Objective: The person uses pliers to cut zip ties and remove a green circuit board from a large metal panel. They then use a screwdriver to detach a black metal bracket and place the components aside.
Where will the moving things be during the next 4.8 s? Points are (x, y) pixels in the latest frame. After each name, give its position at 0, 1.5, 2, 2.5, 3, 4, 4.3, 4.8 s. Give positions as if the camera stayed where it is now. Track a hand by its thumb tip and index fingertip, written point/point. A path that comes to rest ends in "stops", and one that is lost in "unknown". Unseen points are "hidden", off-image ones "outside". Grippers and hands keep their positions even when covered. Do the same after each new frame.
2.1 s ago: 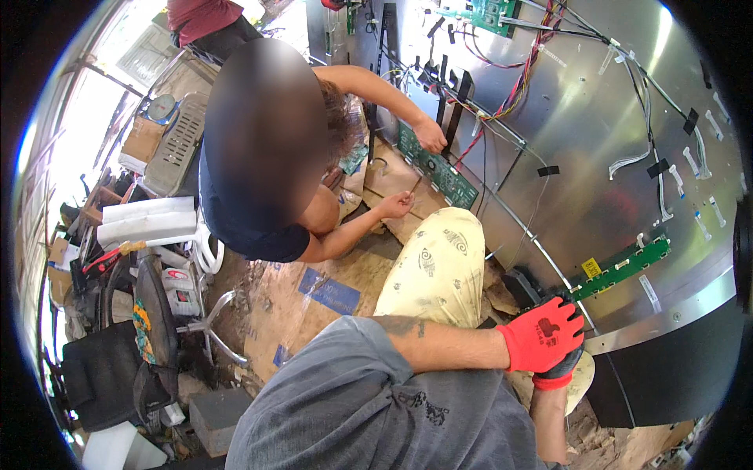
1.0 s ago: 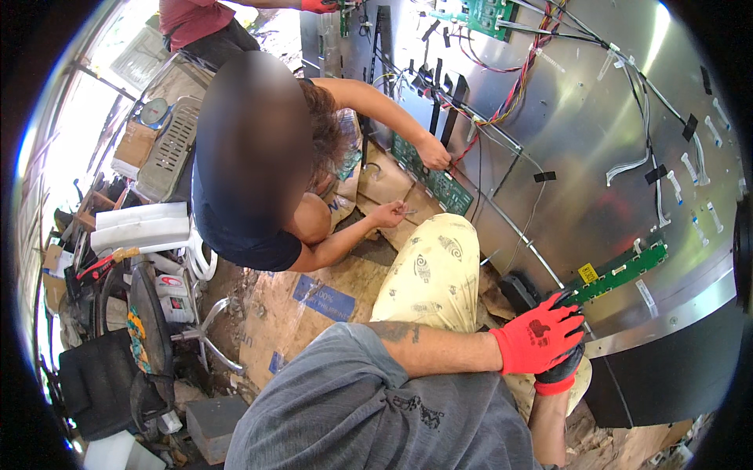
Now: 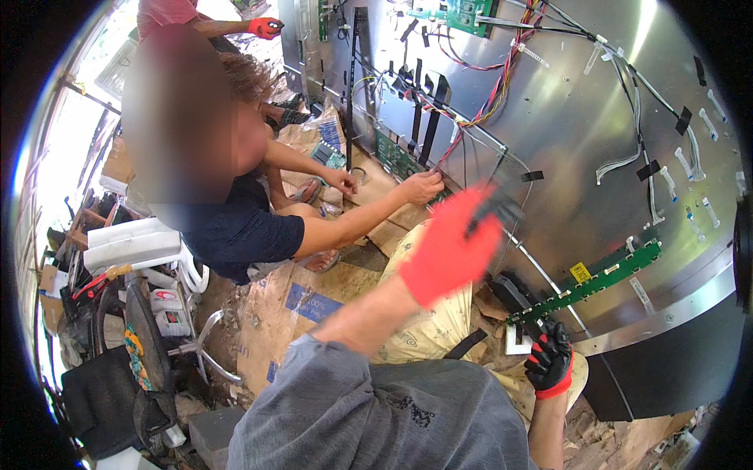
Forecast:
long black metal bracket: (351, 94) (351, 94) (351, 94) (351, 94) (351, 94) (338, 85) (332, 46) (325, 58)
bunch of short white ribbon cables with blue tips: hidden hidden hidden hidden (473, 164) (570, 247) (572, 264) (575, 298)
short curled dark cable: (359, 172) (359, 172) (361, 178) (378, 152) hidden hidden hidden hidden
left hand: (491, 226)/(491, 192) (431, 186)/(436, 184) (435, 189)/(438, 188) (426, 174)/(426, 167) (447, 192)/(456, 174) (345, 44)/(342, 47) (335, 59)/(337, 61) (343, 72)/(342, 71)
right hand: (562, 332)/(555, 334) (571, 333)/(554, 345) (557, 313)/(541, 316) (510, 218)/(497, 231) (489, 171)/(481, 180) (571, 250)/(561, 263) (576, 262)/(566, 274) (587, 307)/(575, 317)

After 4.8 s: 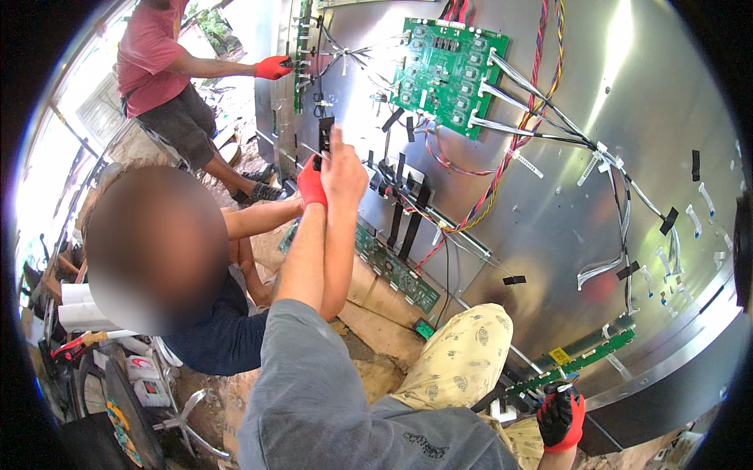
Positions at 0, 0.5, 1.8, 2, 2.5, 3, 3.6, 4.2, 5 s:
long black metal bracket: (325, 139) (359, 154) (395, 250) (384, 279) (379, 321) (364, 322) (370, 328) (347, 343) (358, 335)
bunch of short white ribbon cables with blue tips: (560, 385) (564, 387) (559, 378) (542, 362) (499, 354) (483, 358) (473, 359) (460, 370) (469, 359)
left hand: (344, 160)/(343, 158) (366, 170)/(351, 156) (411, 250)/(372, 220) (402, 271)/(366, 234) (404, 327)/(387, 298) (377, 328)/(365, 301) (387, 338)/(374, 317) (353, 349)/(328, 327) (379, 355)/(358, 330)
right hand: (571, 391)/(560, 401) (574, 392)/(561, 405) (569, 390)/(559, 389) (557, 372)/(541, 369) (514, 356)/(496, 362) (497, 362)/(480, 365) (489, 366)/(473, 366) (477, 376)/(463, 379) (487, 360)/(468, 368)

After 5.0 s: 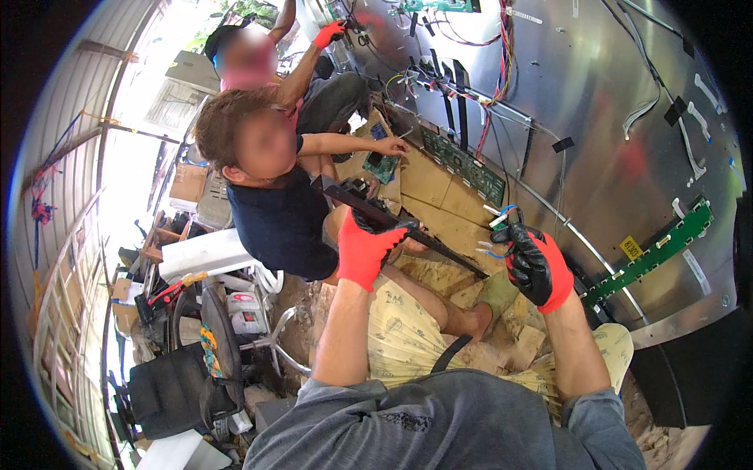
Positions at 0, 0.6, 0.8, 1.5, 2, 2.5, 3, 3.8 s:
long black metal bracket: (398, 226) (397, 221) (397, 221) (395, 223) (397, 223) (401, 222) (397, 226) (404, 266)
left hand: (402, 229)/(380, 206) (393, 219)/(381, 210) (392, 217)/(381, 211) (390, 216)/(378, 219) (388, 216)/(375, 209) (390, 219)/(378, 207) (395, 225)/(382, 216) (401, 285)/(405, 251)

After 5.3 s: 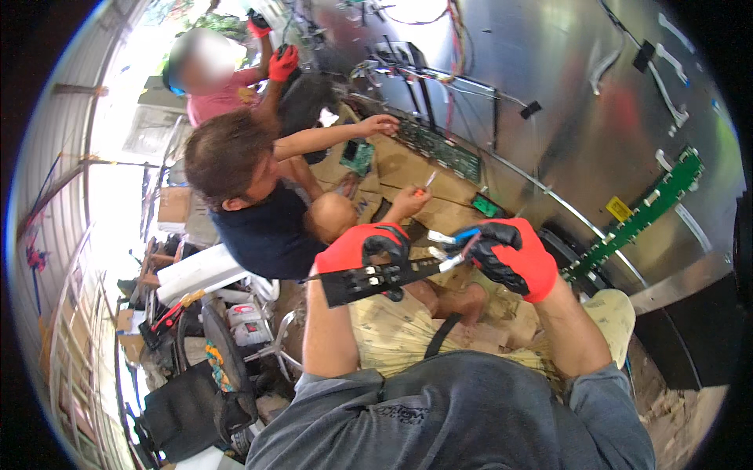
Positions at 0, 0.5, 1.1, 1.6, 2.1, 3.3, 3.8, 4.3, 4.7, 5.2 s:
long black metal bracket: (398, 275) (381, 234) (379, 210) (380, 190) (400, 179) (323, 152) (59, 333) hidden hidden hidden
bunch of short white ribbon cables with blue tips: (453, 247) (542, 159) (663, 357) (604, 371) (655, 382) (610, 331) hidden hidden hidden outside
left hand: (395, 263)/(399, 252) (376, 233)/(377, 211) (333, 193)/(332, 177) (324, 159)/(344, 165) (381, 161)/(365, 144) (298, 197)/(308, 145) (88, 375)/(48, 312) unknown
right hand: (481, 246)/(463, 242) (565, 166)/(548, 174) (665, 372)/(657, 374) (611, 369)/(604, 368) (650, 396)/(652, 384) (626, 340)/(569, 344) unknown

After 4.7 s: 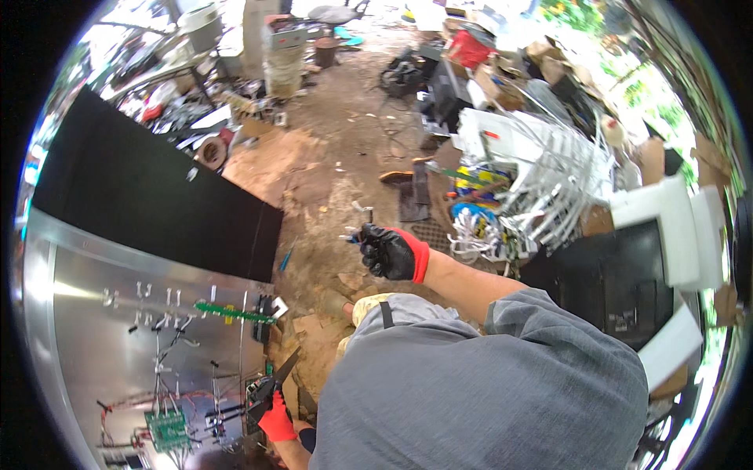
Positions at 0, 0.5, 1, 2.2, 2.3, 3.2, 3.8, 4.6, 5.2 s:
long black metal bracket: (273, 383) (301, 359) (335, 323) (375, 263) (371, 265) (354, 270) (348, 312) (314, 290) (327, 305)
bunch of short white ribbon cables with blue tips: (358, 226) (466, 240) (484, 234) (502, 249) (498, 250) hidden hidden hidden hidden
left hand: (276, 388)/(272, 381) (301, 366)/(295, 360) (334, 331)/(332, 326) (373, 267)/(371, 262) (369, 270)/(366, 265) (351, 263)/(346, 241) (324, 287)/(292, 232) (287, 244)/(193, 194) (296, 232)/(259, 195)
right hand: (372, 223)/(361, 237) (471, 234)/(464, 238) (490, 233)/(487, 234) (504, 249)/(499, 252) (500, 251)/(497, 257) (392, 212)/(366, 179) (337, 218)/(305, 146) (312, 211)/(277, 151) (310, 220)/(274, 169)

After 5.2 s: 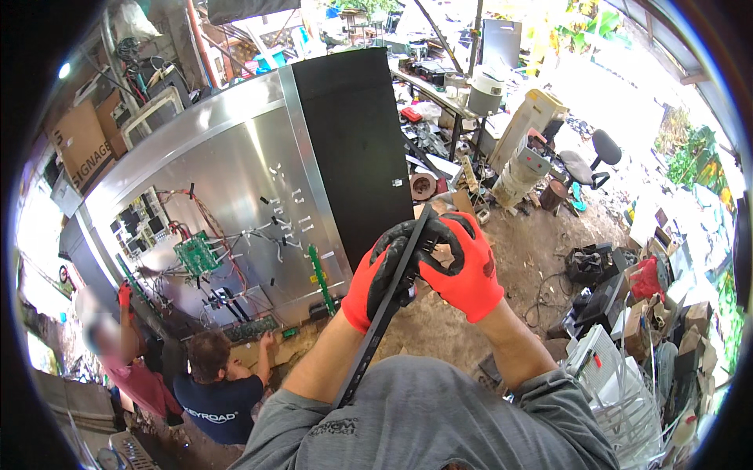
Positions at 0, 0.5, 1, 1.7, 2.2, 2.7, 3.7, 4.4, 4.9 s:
long black metal bracket: (386, 303) (382, 307) (368, 325) (347, 380) (321, 381) (323, 352) (344, 349) (342, 320) (342, 332)
left hand: (415, 255)/(419, 226) (409, 254)/(414, 224) (372, 276)/(394, 269) (365, 337)/(367, 321) (330, 333)/(345, 328) (330, 311)/(343, 303) (352, 308)/(363, 306) (347, 290)/(356, 290) (363, 316)/(354, 297)
right hand: (426, 261)/(436, 221) (415, 261)/(424, 226) (413, 281)/(412, 254) (371, 331)/(376, 312) (343, 339)/(344, 323) (349, 315)/(351, 296) (370, 312)/(368, 297) (364, 296)/(361, 276) (363, 300)/(359, 283)

